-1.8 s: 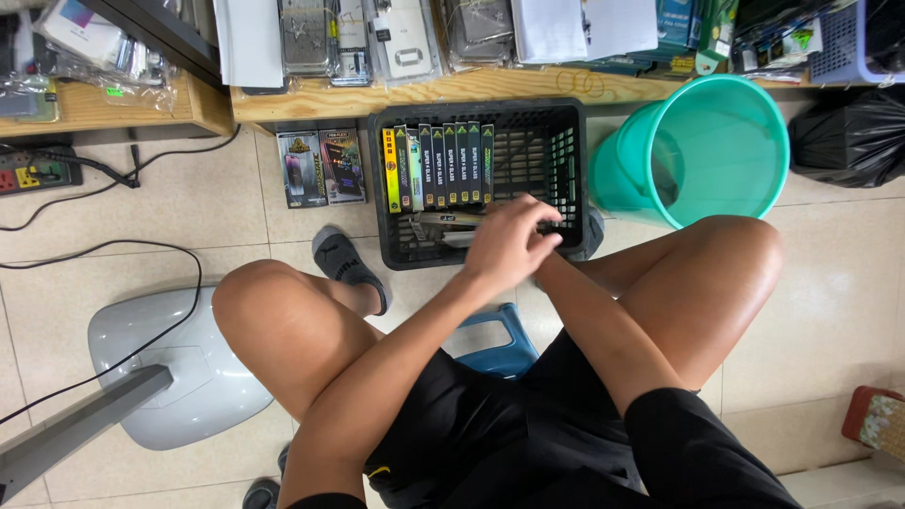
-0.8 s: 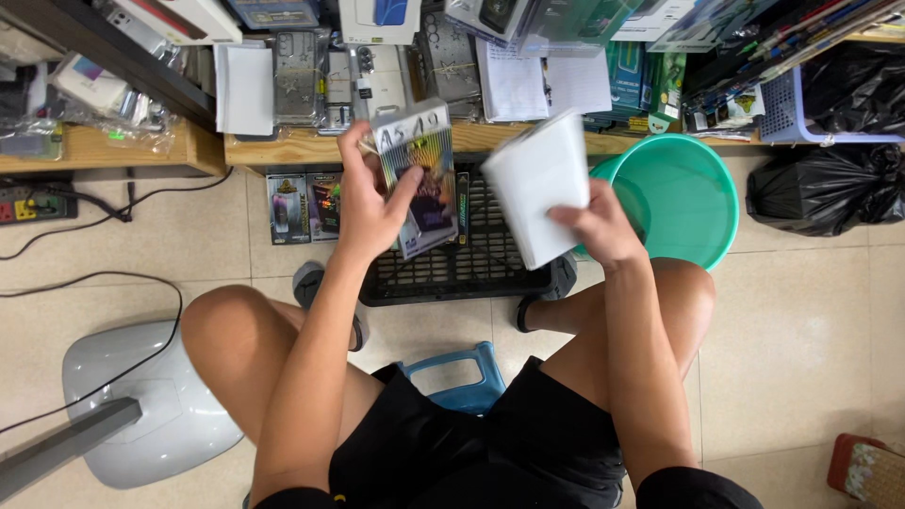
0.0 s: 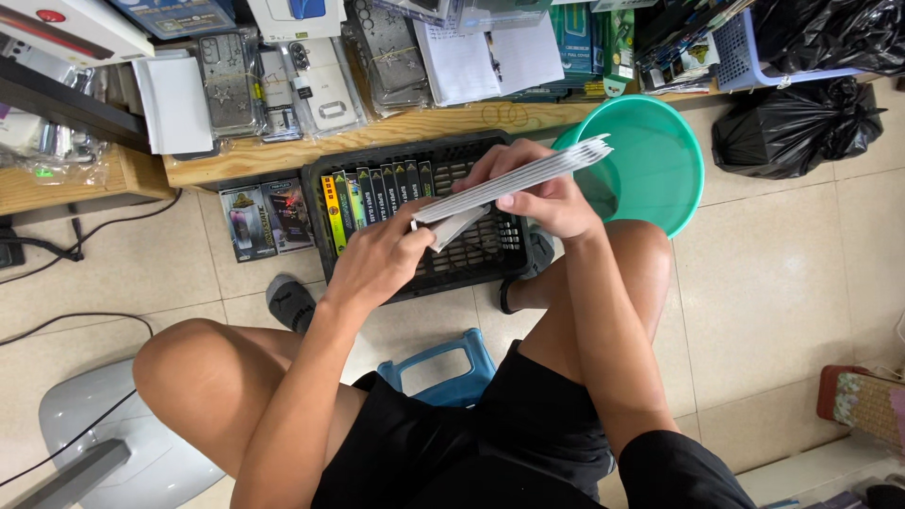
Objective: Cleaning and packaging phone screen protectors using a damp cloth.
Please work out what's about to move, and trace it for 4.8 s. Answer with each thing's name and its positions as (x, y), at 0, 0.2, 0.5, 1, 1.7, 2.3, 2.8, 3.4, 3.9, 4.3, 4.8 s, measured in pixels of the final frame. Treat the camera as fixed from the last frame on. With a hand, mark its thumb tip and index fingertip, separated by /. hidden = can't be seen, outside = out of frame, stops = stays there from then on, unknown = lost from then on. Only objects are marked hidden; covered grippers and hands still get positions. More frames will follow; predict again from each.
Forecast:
holographic screen protector box: (455, 223) (418, 223) (385, 210) (397, 212) (421, 215) (407, 193) (395, 199) (444, 201) (447, 205) (441, 209) (430, 187)
stack of white screen protector sleeves: (515, 181) (519, 194) (506, 215) (472, 199) hidden hidden hidden hidden hidden hidden hidden
left hand: (417, 231)/(434, 242) (417, 225)/(428, 237) (415, 223)/(422, 236) (425, 219)/(423, 231) (412, 209)/(385, 181) (453, 216)/(389, 153) (432, 243)/(386, 171) (401, 195)/(395, 141) (403, 189)/(401, 137) (392, 188)/(408, 138) (394, 192)/(388, 160)
right hand: (498, 206)/(496, 185) (501, 215)/(502, 194) (529, 237)/(486, 216) (514, 198)/(520, 172) (436, 206)/(429, 176) (417, 209)/(429, 161) (413, 255)/(408, 156) (424, 240)/(415, 159) (423, 240)/(418, 165) (418, 248)/(416, 166) (400, 228)/(435, 148)

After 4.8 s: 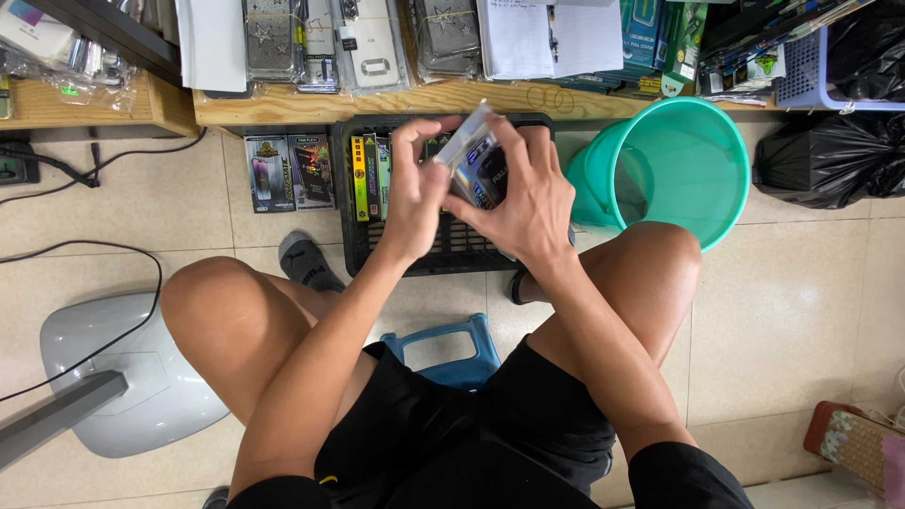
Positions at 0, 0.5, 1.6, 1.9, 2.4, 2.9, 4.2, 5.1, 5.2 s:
holographic screen protector box: (478, 164) (453, 187) (473, 172) (464, 170) (460, 167) (452, 163) (463, 165) stops
left hand: (441, 163)/(436, 129) (441, 157)/(423, 110) (480, 205)/(482, 169) (480, 200)/(467, 154) (471, 200)/(462, 149) (475, 198)/(455, 138) (468, 199)/(475, 148) (465, 197)/(477, 157) (465, 197)/(478, 158)
right hand: (440, 202)/(492, 122) (487, 173)/(512, 111) (496, 153)/(484, 134) (486, 176)/(464, 125) (459, 183)/(461, 120) (464, 184)/(461, 141) (485, 165)/(487, 144) (499, 156)/(484, 145) (507, 151)/(487, 147)

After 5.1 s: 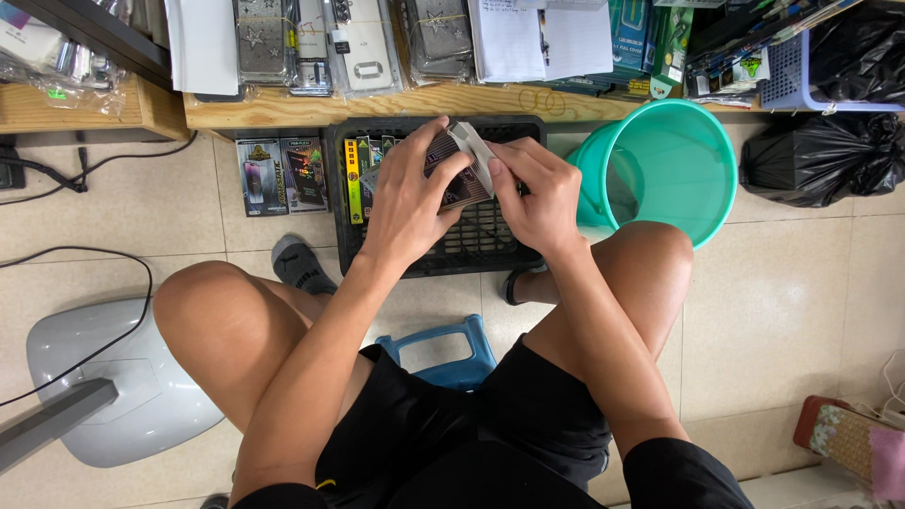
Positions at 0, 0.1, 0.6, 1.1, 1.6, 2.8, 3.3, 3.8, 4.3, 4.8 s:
holographic screen protector box: (460, 167) (461, 166) (469, 169) (465, 171) (467, 175) (456, 172) (447, 169) (406, 162) (402, 175) (358, 164)
left hand: (461, 199)/(473, 159) (461, 199)/(474, 160) (468, 203)/(482, 161) (468, 205)/(479, 163) (468, 207)/(480, 170) (468, 209)/(466, 157) (468, 207)/(456, 144) (400, 137)/(369, 107) (374, 147)/(383, 139) (332, 160)/(275, 90)
right hand: (495, 158)/(480, 147) (503, 153)/(483, 149) (510, 145)/(503, 158) (490, 156)/(483, 147) (484, 160)/(484, 148) (486, 186)/(478, 161) (464, 200)/(464, 168) (458, 259)/(445, 187) (453, 217)/(456, 182) (427, 182)/(402, 171)

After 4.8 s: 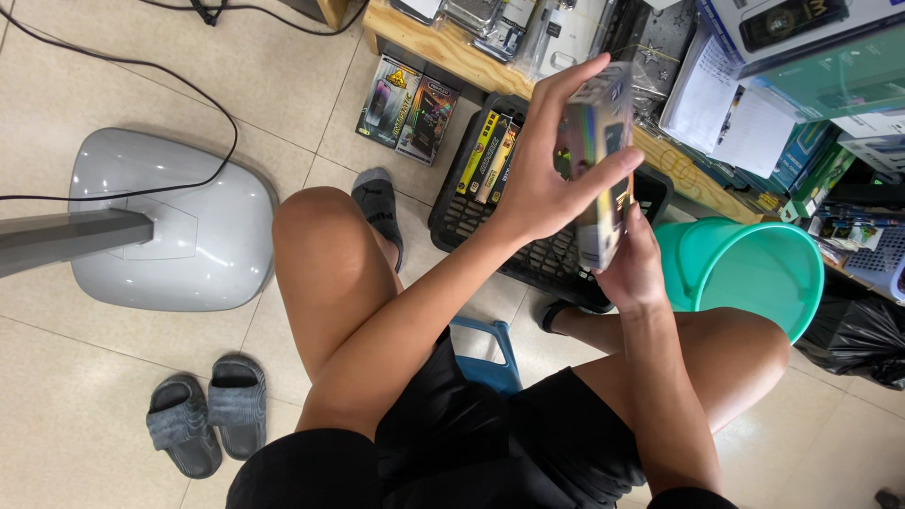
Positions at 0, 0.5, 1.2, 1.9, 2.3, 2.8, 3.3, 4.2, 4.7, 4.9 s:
holographic screen protector box: (600, 164) (545, 116) (422, 118) (426, 117) (428, 118) (425, 118) (440, 116) stops
grey damp cloth: (710, 291) (710, 291) (710, 291) (710, 291) (710, 291) (710, 291) (710, 291) (710, 291) (683, 273) (669, 273)
left hand: (629, 161)/(602, 64) (567, 120)/(511, 51) (612, 208)/(606, 155) (622, 213)/(616, 155) (630, 216)/(626, 168) (631, 224)/(627, 175) (691, 245)/(700, 192) (700, 308)/(699, 295) (722, 313)/(718, 303) (707, 311)/(703, 300)
right hand: (633, 208)/(594, 181) (517, 198)/(503, 180) (422, 145)/(427, 148) (416, 135)/(447, 140) (417, 146)/(449, 140) (416, 147)/(441, 143) (518, 198)/(519, 181) (654, 293)/(649, 302) (642, 284)/(664, 268) (654, 272)/(646, 273)

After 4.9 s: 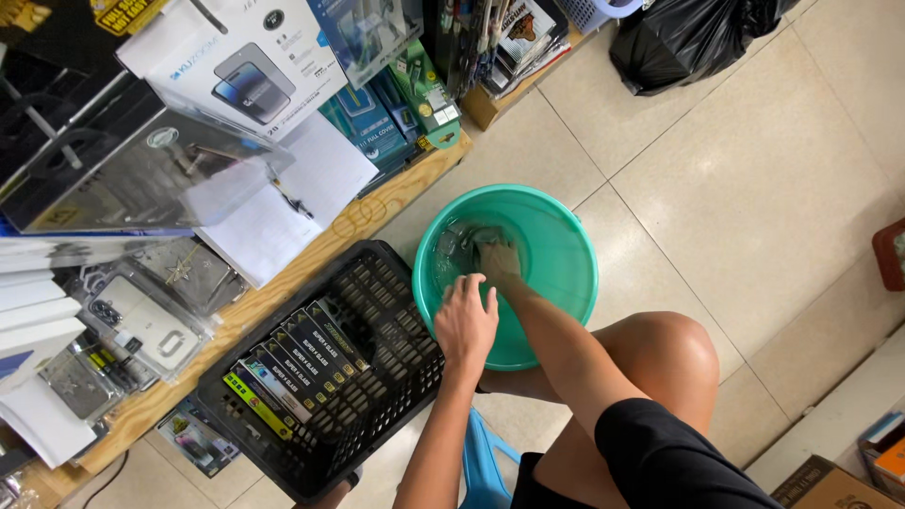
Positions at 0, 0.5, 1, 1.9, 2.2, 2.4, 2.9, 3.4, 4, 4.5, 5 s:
grey damp cloth: (478, 245) (473, 258) (492, 274) (477, 255) (483, 269) (471, 269) (469, 270) (481, 263) (477, 269) (531, 313) (476, 289)
left hand: (492, 293)/(483, 284) (471, 249)/(477, 262) (470, 261)/(479, 272) (469, 256)/(451, 262) (460, 252)/(469, 266) (474, 239)/(479, 264) (478, 262)/(485, 260) (475, 266)/(463, 272) (490, 293)/(473, 262) (527, 292)/(519, 278) (455, 279)/(444, 253)
right hand: (476, 250)/(477, 251) (467, 277)/(470, 285) (483, 253)/(484, 269) (477, 269)/(478, 272) (486, 255)/(485, 274) (481, 266)/(481, 284) (472, 268)/(474, 283) (487, 253)/(493, 253) (481, 278)/(477, 275) (520, 312)/(513, 313) (503, 276)/(506, 252)

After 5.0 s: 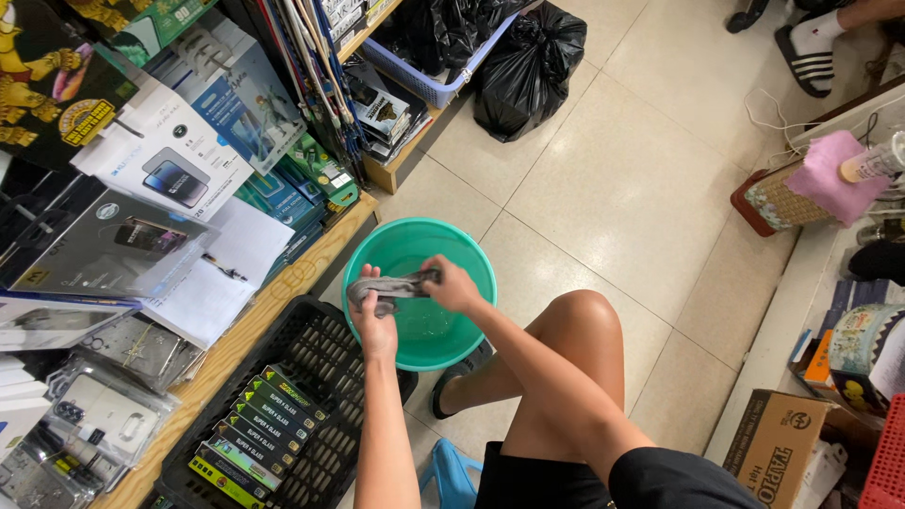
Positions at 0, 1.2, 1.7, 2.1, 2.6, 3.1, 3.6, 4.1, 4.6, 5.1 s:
grey damp cloth: (387, 288) (414, 304) (414, 301) (412, 299) (418, 303) (412, 303) (418, 300) (413, 309) (415, 353) (422, 291)
left hand: (373, 289)/(362, 274) (377, 258)/(410, 259) (382, 262)/(406, 265) (370, 269)/(390, 280) (418, 309)/(421, 270) (409, 292)/(405, 301) (418, 319)/(420, 321) (431, 327)/(416, 320) (414, 380)/(415, 367) (393, 287)/(416, 273)
right hand: (423, 287)/(421, 268) (412, 303)/(415, 298) (412, 315)/(426, 321) (419, 310)/(422, 301) (414, 312)/(420, 313) (401, 319)/(424, 323) (416, 293)/(423, 298) (422, 309)/(414, 299) (417, 363)/(422, 345) (433, 289)/(421, 307)

